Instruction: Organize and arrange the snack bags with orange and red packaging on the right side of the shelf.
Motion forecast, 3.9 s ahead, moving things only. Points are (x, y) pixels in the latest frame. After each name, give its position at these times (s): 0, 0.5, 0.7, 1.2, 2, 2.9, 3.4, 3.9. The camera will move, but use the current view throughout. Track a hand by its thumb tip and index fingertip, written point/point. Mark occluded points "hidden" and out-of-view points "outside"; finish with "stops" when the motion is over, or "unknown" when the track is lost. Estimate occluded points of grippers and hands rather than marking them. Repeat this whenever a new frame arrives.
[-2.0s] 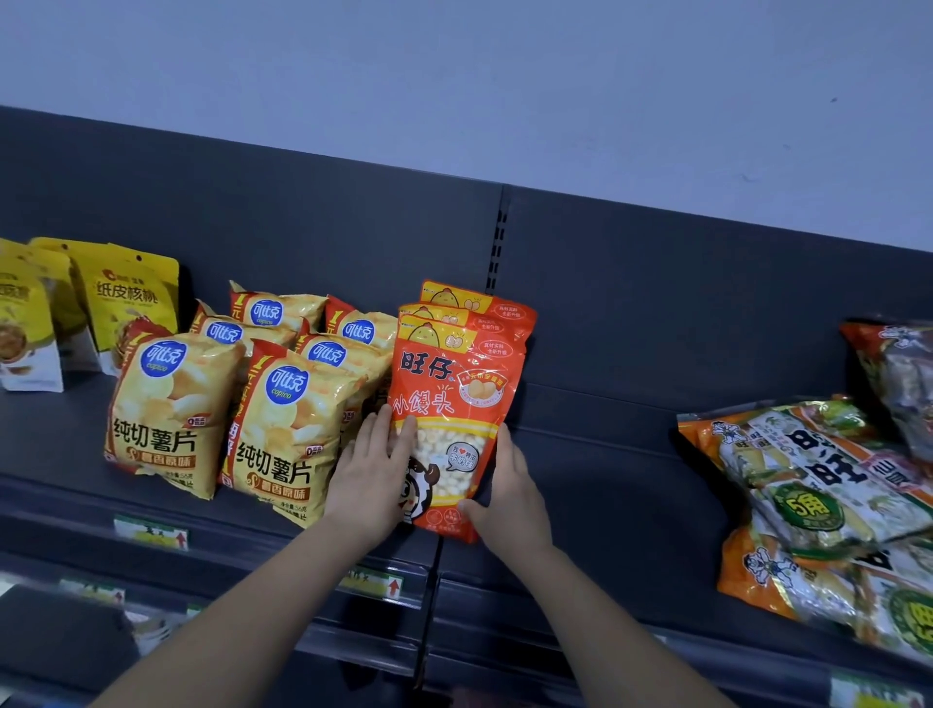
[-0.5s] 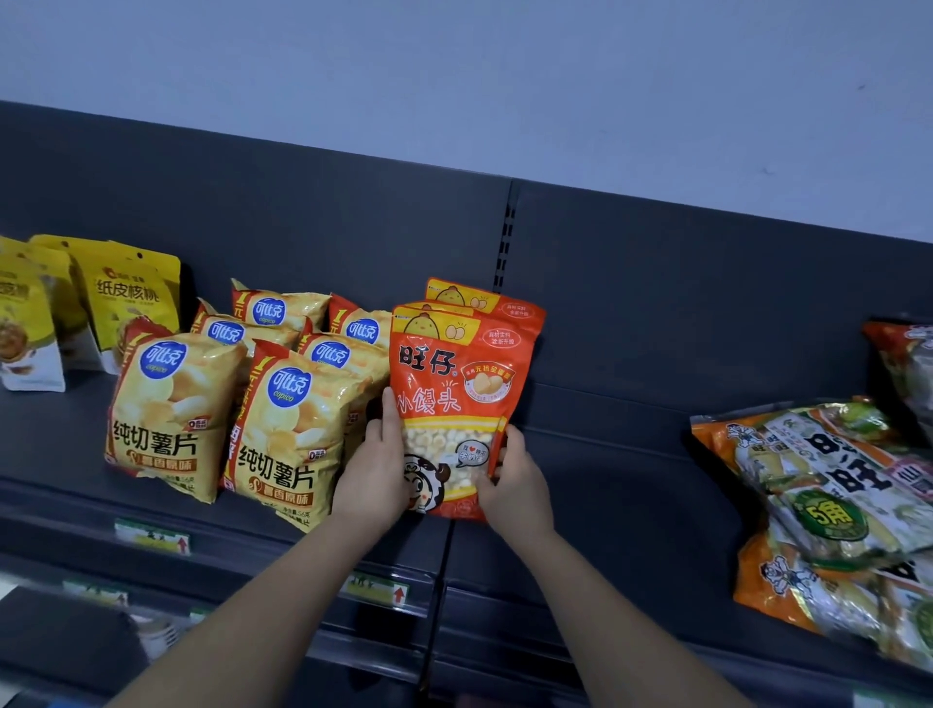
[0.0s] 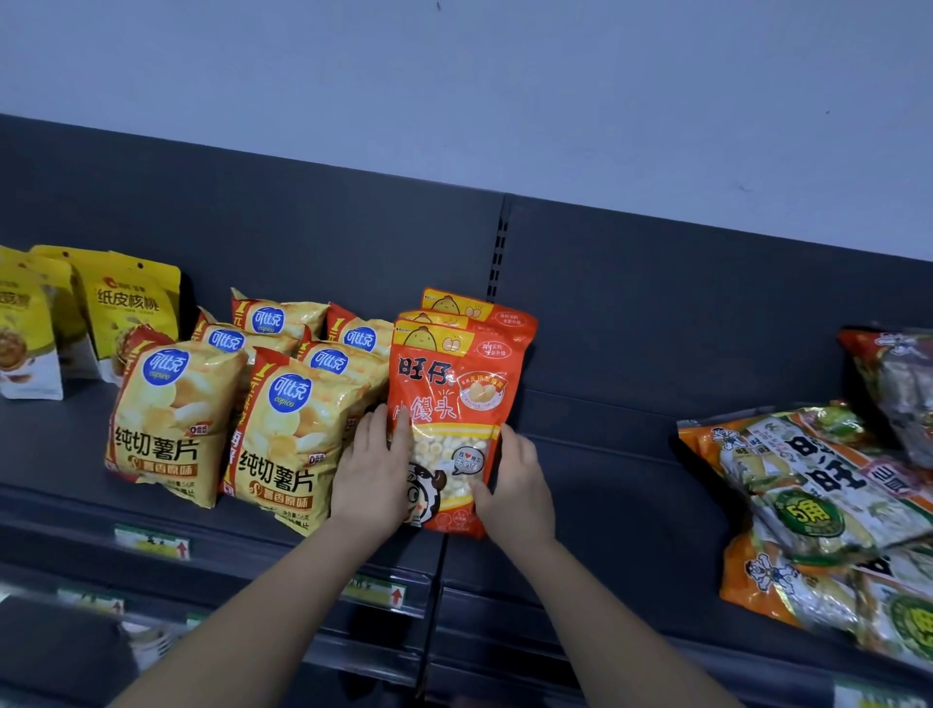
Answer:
red mini bun snack pouch: (448, 428) (451, 436) (451, 439) (451, 447) (450, 419) (449, 418) (466, 412) (442, 415)
left hand: (402, 483)/(398, 400) (398, 481)/(409, 403) (402, 481)/(414, 404) (415, 493)/(391, 402) (408, 471)/(394, 440) (413, 452)/(380, 376) (452, 432)/(449, 351) (586, 446)/(602, 369)
right hand: (472, 473)/(497, 422) (462, 476)/(498, 419) (463, 475)/(497, 419) (463, 475)/(495, 455) (480, 479)/(475, 467) (478, 463)/(513, 420) (512, 433)/(545, 377) (658, 472)/(688, 420)

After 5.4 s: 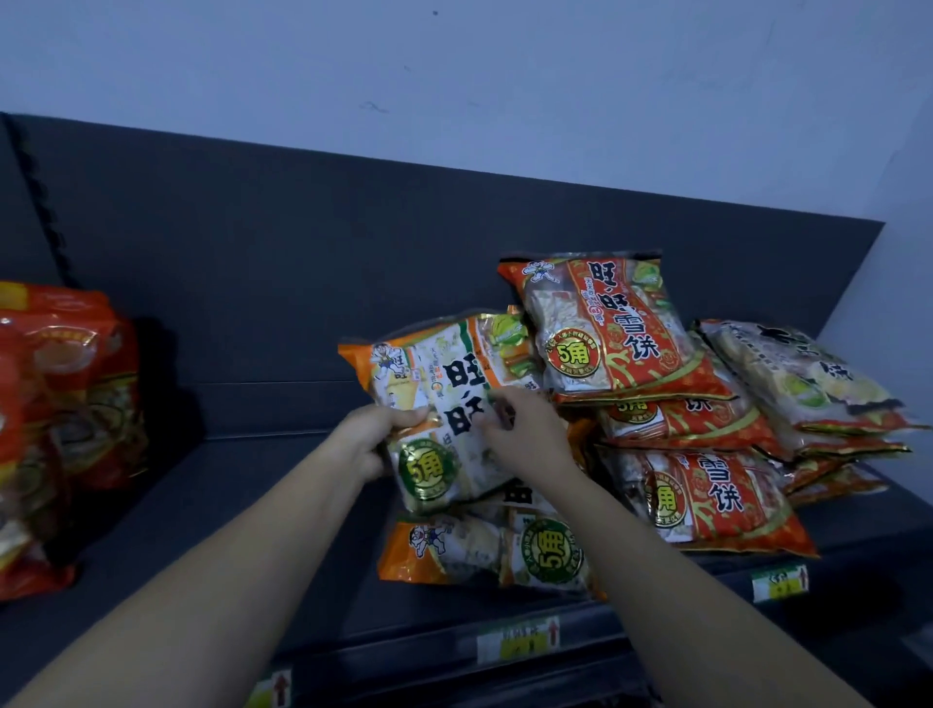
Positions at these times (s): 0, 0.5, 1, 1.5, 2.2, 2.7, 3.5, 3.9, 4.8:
orange and white senbei bag: (445, 406) (341, 388) (308, 393) (303, 394) (293, 389) (280, 331) stops
orange and white senbei bag: (488, 543) (488, 543) (488, 543) (488, 543) (488, 543) (472, 512) (343, 495) (303, 445) (296, 425)
left hand: (434, 423)/(430, 413) (285, 404)/(282, 373) (249, 402)/(228, 375) (236, 390)/(221, 388) (299, 410)/(281, 348) (428, 486)/(410, 503) (292, 422)/(307, 408) (247, 372)/(243, 369) (244, 437)/(197, 415)
right hand: (475, 409)/(489, 393) (393, 423)/(410, 402) (365, 415)/(369, 406) (361, 412)/(371, 396) (391, 414)/(410, 382) (467, 446)/(460, 442) (385, 463)/(418, 417) (354, 425)/(362, 403) (338, 443)/(347, 412)

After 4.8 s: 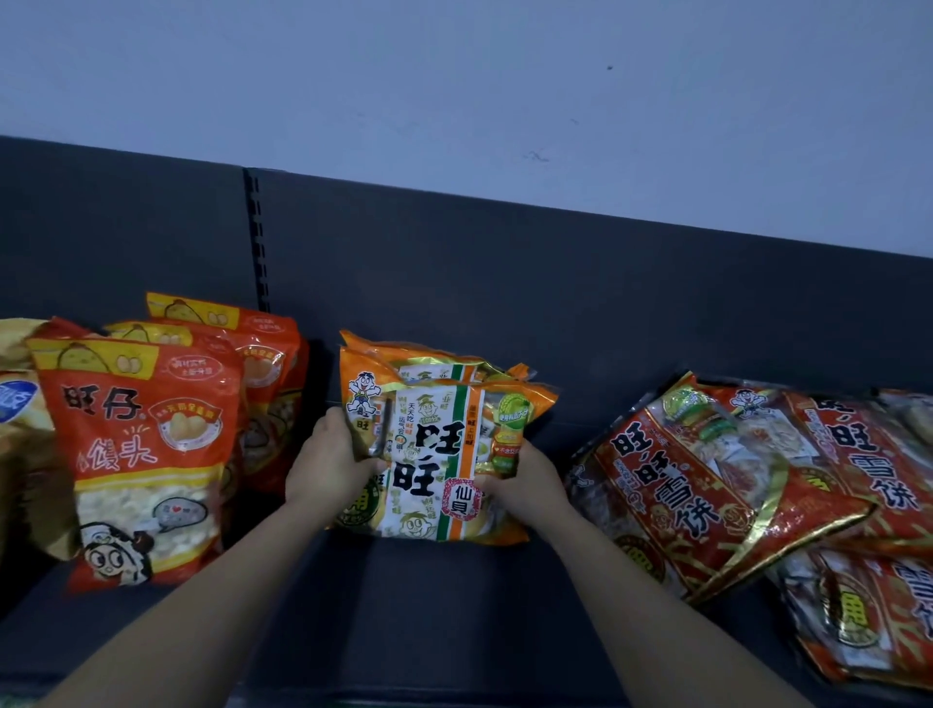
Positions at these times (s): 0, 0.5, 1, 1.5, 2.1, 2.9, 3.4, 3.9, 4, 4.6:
red snow cracker bag: (692, 489) (692, 489) (685, 503) (678, 507) (627, 441) (617, 448) (638, 454) (632, 403) stops
red snow cracker bag: (853, 464) (853, 464) (853, 464) (853, 464) (853, 464) (853, 464) (853, 477) (819, 468) (825, 466) (722, 425)
left hand: (387, 461)/(351, 435) (419, 443)/(367, 353) (602, 486)/(603, 437) (629, 474)/(580, 488) (568, 443)/(539, 410) (562, 459)/(521, 401) (656, 454)/(633, 398) (805, 463)/(755, 448) (810, 471)/(780, 443) (709, 420)/(646, 394)
right hand: (474, 479)/(483, 449) (494, 446)/(535, 429) (680, 444)/(715, 411) (738, 459)/(741, 473) (697, 468)/(680, 456) (656, 464)/(654, 445) (786, 418)/(810, 410) (879, 440)/(913, 470) (896, 441)/(889, 456) (795, 408)/(797, 413)

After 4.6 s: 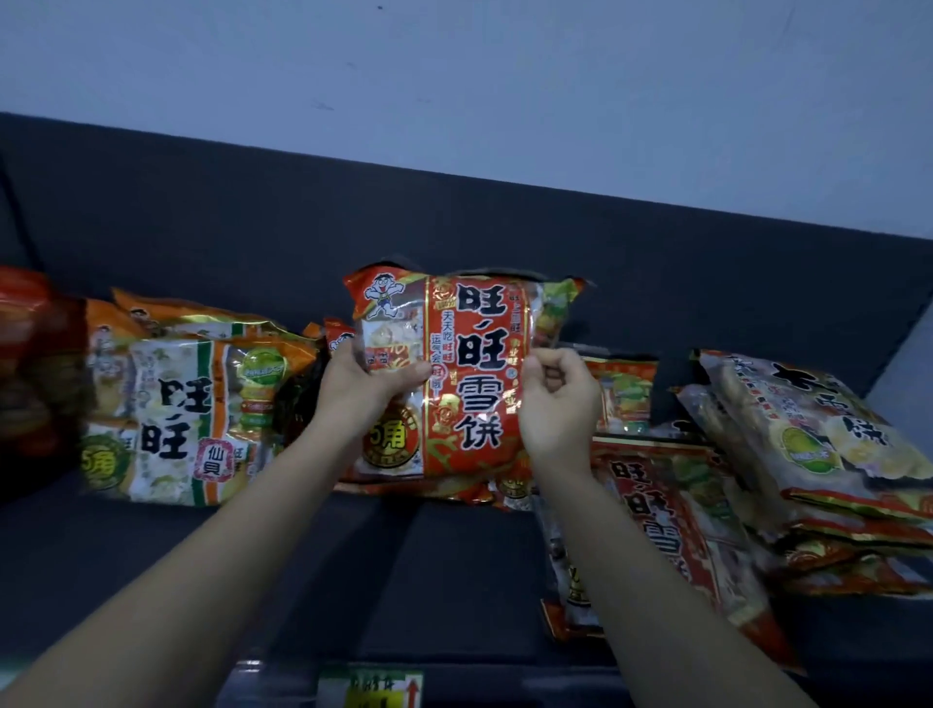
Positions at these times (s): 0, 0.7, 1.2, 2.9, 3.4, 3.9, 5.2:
red snow cracker bag: (459, 377) (392, 471) (385, 471) (394, 465) stops
large red snow cracker bag: (663, 533) (663, 533) (663, 533) (601, 378) (629, 356) (689, 387) (671, 367)
pale big snow cracker bag: (816, 423) (816, 423) (816, 423) (816, 423) (832, 459) (846, 490) (839, 446)
pale big snow cracker bag: (795, 504) (795, 504) (795, 504) (822, 464) hidden hidden hidden
pale big snow cracker bag: (831, 555) (831, 555) (831, 555) (761, 493) (767, 500) stops
left hand: (435, 370)/(394, 347) (366, 470)/(321, 421) (360, 467)/(293, 410) (558, 355)/(535, 318) (573, 341)/(559, 306) (630, 370)/(617, 336) (609, 347)/(601, 313)
right hand: (530, 358)/(523, 362) (411, 481)/(445, 460) (421, 471)/(469, 431) (670, 419)/(649, 435) unknown

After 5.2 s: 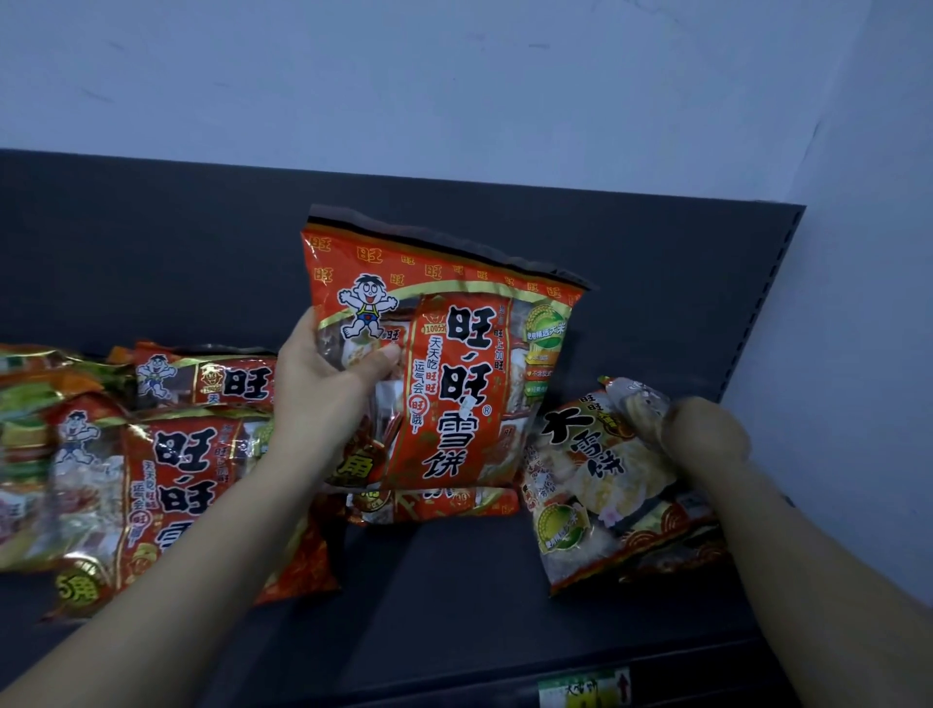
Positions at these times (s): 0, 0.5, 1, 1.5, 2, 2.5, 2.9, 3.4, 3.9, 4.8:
large red snow cracker bag: (440, 365) (390, 353) (310, 325) (334, 334) (431, 430) (432, 452) (423, 454) (416, 459) stops
red snow cracker bag: (437, 504) (437, 504) (437, 465) (454, 456) (440, 401) (424, 338) stops
pale big snow cracker bag: (663, 423) (705, 463) (705, 463) (705, 463) (705, 463) (705, 463) (705, 463) (707, 454) (715, 428) (693, 436)
pale big snow cracker bag: (612, 489) (590, 498) (609, 476) (609, 476) (609, 476) (609, 476) (609, 476) (609, 476) (604, 478) (603, 483)
left hand: (396, 347)/(375, 311) (339, 338)/(313, 300) (258, 310)/(215, 273) (271, 323)/(237, 297) (370, 412)/(340, 386) (382, 452)/(312, 383) (379, 494)/(344, 407) (562, 488)/(575, 438) (606, 483)/(570, 465) (598, 483)/(554, 495)
right hand: (665, 417)/(673, 431) (547, 408)/(570, 390) (464, 451)/(482, 437) (459, 427)/(477, 411) (545, 351)/(495, 379) (480, 418)/(503, 402) (478, 410)/(515, 391) (663, 408)/(688, 410) (727, 453)/(733, 465) (696, 453)/(752, 479)

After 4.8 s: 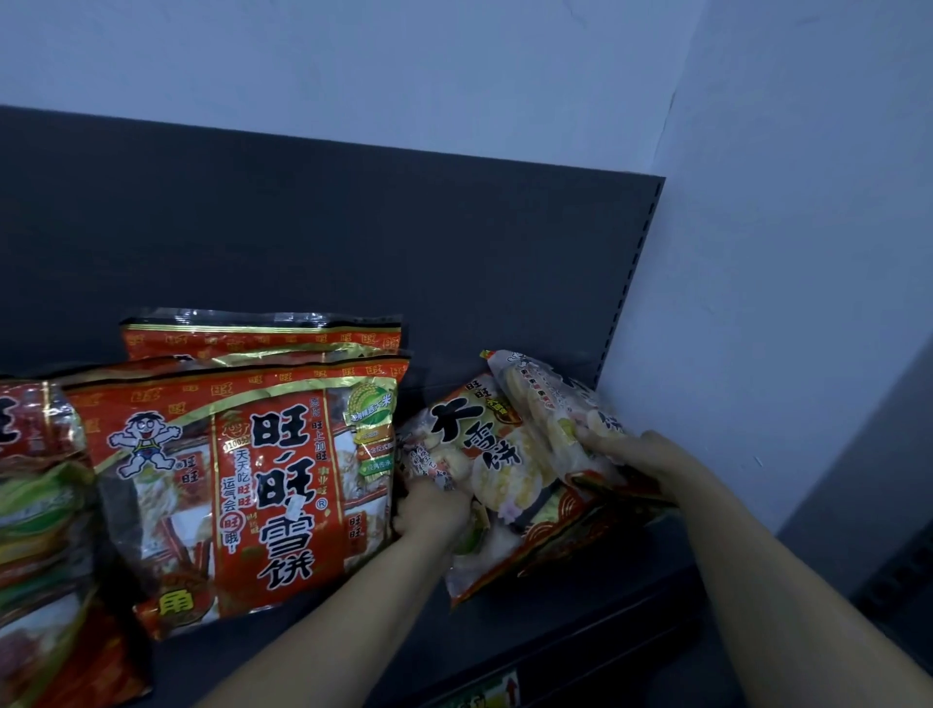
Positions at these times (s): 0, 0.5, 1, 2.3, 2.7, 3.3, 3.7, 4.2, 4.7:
pale big snow cracker bag: (569, 420) (581, 429) (553, 436) (525, 425) (515, 437) (514, 437) (513, 438) (516, 449) (509, 481)
pale big snow cracker bag: hidden hidden hidden (421, 379) (420, 363) (419, 355) hidden hidden hidden
pale big snow cracker bag: (488, 474) (490, 473) (503, 521) (481, 333) (481, 324) (483, 325) (484, 321) (484, 324) (485, 330)
pale big snow cracker bag: (576, 537) (576, 537) (601, 550) (480, 305) (481, 304) (480, 307) (478, 310) (483, 319) (475, 333)
left hand: (483, 476)/(443, 491) (490, 449)/(445, 468) (462, 412)/(506, 443) (468, 467)/(411, 381) (510, 471)/(428, 388) (495, 518)/(423, 418) (462, 506)/(412, 416) (463, 514)/(413, 427) (463, 544)/(431, 443)
right hand: (575, 433)/(627, 449) (582, 421)/(606, 461) (580, 411)/(589, 428) (549, 446)/(539, 415) (549, 454)/(534, 421) (541, 494)/(548, 443) (556, 481)/(572, 439) (559, 481)/(565, 450) (553, 501)/(558, 449)

